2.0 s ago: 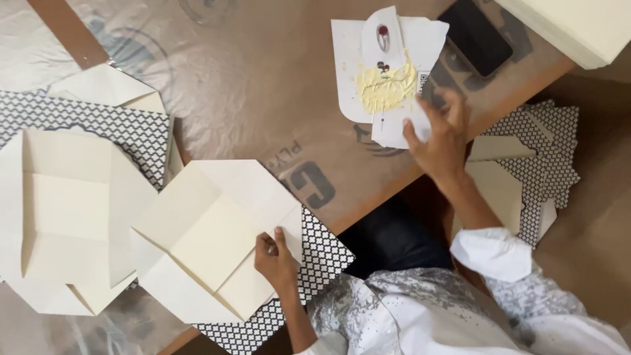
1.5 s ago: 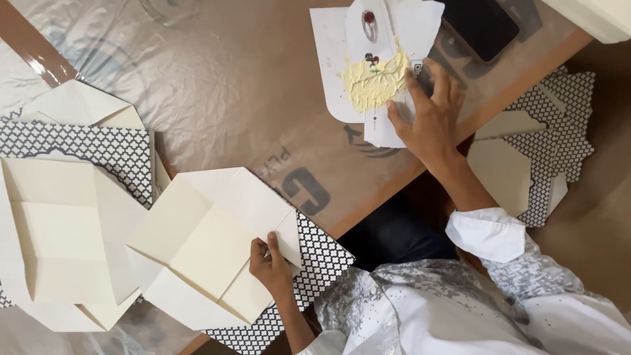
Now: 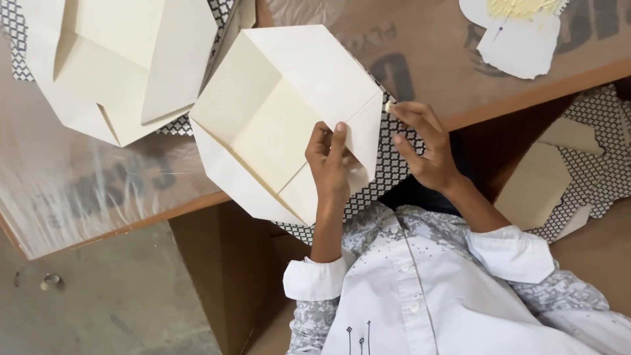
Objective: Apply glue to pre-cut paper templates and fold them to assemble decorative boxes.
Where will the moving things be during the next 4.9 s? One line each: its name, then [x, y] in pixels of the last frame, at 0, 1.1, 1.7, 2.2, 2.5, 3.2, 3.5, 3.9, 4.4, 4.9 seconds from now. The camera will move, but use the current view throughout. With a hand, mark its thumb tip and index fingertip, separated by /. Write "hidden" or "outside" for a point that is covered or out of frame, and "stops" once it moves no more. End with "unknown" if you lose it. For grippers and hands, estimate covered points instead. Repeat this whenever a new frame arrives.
cream paper box template with black-and-white patterned lid: [294, 133] [287, 120] [286, 119] [287, 120] [285, 117] [286, 128] [285, 96] [317, 118] [317, 120] [311, 116]
left hand: [340, 123]/[345, 134] [331, 117]/[333, 128] [333, 120]/[335, 128] [335, 117]/[336, 127] [332, 115]/[335, 122] [331, 113]/[334, 121] [299, 58]/[307, 57] [383, 173]/[396, 173] [372, 186]/[407, 173] [358, 178]/[371, 166]
right hand: [396, 135]/[395, 107] [384, 176]/[365, 167] [390, 126]/[375, 110] [389, 135]/[372, 117] [394, 158]/[366, 148] [391, 167]/[365, 159] [401, 178]/[395, 145] [435, 124]/[425, 91] [379, 118]/[414, 54] [381, 99]/[375, 68]

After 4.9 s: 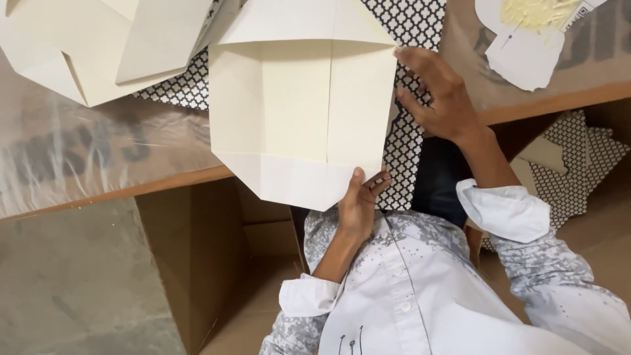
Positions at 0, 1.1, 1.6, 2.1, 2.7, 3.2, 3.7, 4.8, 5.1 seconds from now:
cream paper box template with black-and-white patterned lid: [315, 97] [316, 86] [308, 84] [306, 82] stops
left hand: [359, 168]/[371, 157] [355, 164]/[366, 155] [353, 159]/[365, 152] [355, 157]/[363, 150] [351, 154]/[360, 147] [349, 151]/[356, 143] [352, 148]/[362, 143] [351, 149]/[358, 144] [349, 148]/[356, 142]
right hand: [397, 88]/[398, 53] [407, 117]/[394, 100] [399, 146]/[384, 132] [398, 159]/[381, 148] [407, 178]/[388, 158] [394, 177]/[376, 151] [396, 160]/[380, 141] [403, 151]/[374, 138] [412, 131]/[393, 111]

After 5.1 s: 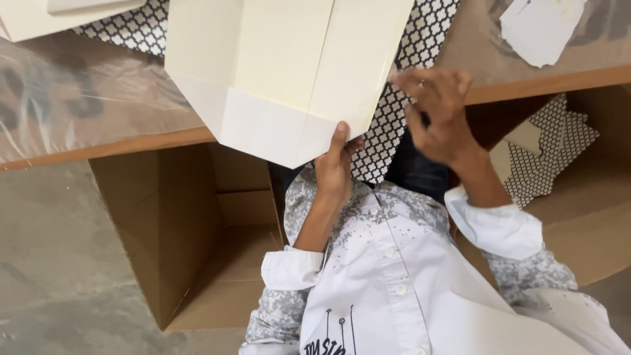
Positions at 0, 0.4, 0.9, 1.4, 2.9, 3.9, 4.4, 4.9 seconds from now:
cream paper box template with black-and-white patterned lid: [296, 41] [297, 42] [294, 30] [343, 14] [334, 21] [354, 24] [345, 23] [346, 25]
left hand: [342, 123]/[348, 117] [343, 122]/[351, 120] [335, 117]/[341, 104] [376, 102]/[367, 79] [358, 104]/[342, 106] [378, 98]/[370, 109] [364, 91]/[359, 103] [368, 95]/[363, 105]
right hand: [410, 107]/[393, 83] [415, 80]/[391, 59] [446, 114]/[452, 86] [539, 16]/outside [606, 28]/outside [444, 106]/[444, 80] [411, 156]/[390, 151] [443, 105]/[429, 82]

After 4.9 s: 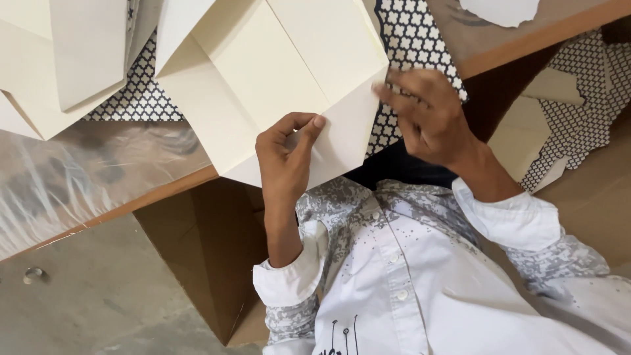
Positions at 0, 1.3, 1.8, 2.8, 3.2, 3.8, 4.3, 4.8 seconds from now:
cream paper box template with black-and-white patterned lid: [281, 61] [297, 83] [295, 90] [324, 22] [323, 23] [319, 32] [303, 35] [333, 47]
left hand: [320, 118]/[322, 126] [353, 106]/[358, 106] [366, 139]/[364, 143] [383, 36]/[399, 33] [385, 34]/[399, 26] [379, 29]/[397, 23] [372, 34]/[388, 30] [266, 98]/[223, 93]

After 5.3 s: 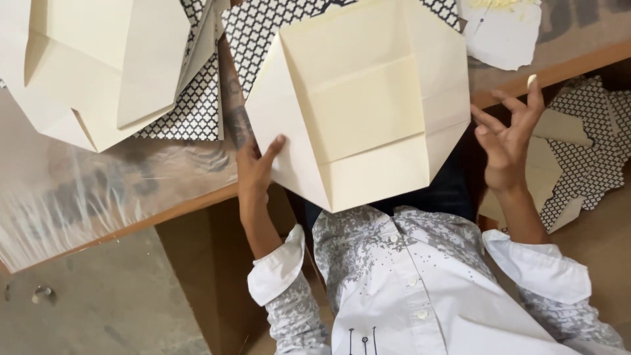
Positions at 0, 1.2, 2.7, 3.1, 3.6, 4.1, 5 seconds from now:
cream paper box template with black-and-white patterned lid: [353, 91] [251, 118] [262, 117] [259, 120] [259, 118] [254, 113] [242, 104]
left hand: [279, 137]/[258, 132] [304, 197]/[304, 181] [335, 199]/[324, 186] [334, 200]/[324, 188] [334, 204]/[324, 190] [327, 204]/[320, 190] [316, 195]/[311, 184]
right hand: [479, 126]/[535, 89] [495, 68]/[517, 33] [424, 79]/[416, 49] [376, 70]/[362, 43] [381, 70]/[365, 46] [395, 97]/[369, 85] [394, 148]/[367, 145]

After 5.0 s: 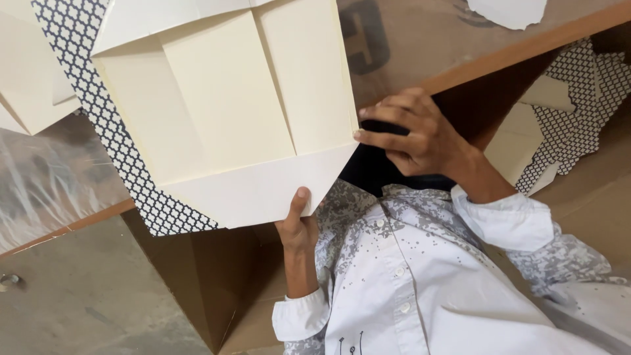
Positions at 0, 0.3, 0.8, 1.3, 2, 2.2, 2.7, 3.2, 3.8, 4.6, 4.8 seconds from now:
cream paper box template with black-and-white patterned lid: [212, 91] [216, 91] [222, 97] [220, 88] [212, 81] [224, 88] [220, 105] [221, 109] [220, 80] stops
left hand: [303, 191]/[296, 179] [306, 193]/[300, 180] [309, 196]/[303, 182] [309, 189]/[301, 175] [318, 165]/[306, 153] [338, 159]/[331, 150] [316, 171]/[320, 158] [296, 183]/[297, 164] [327, 162]/[317, 150] [329, 156]/[315, 143] [329, 155]/[316, 142]
right hand: [386, 138]/[358, 136] [381, 86]/[349, 87] [383, 46]/[350, 31] [394, 113]/[390, 78] [401, 131]/[404, 117] [492, 24]/outside outside unknown

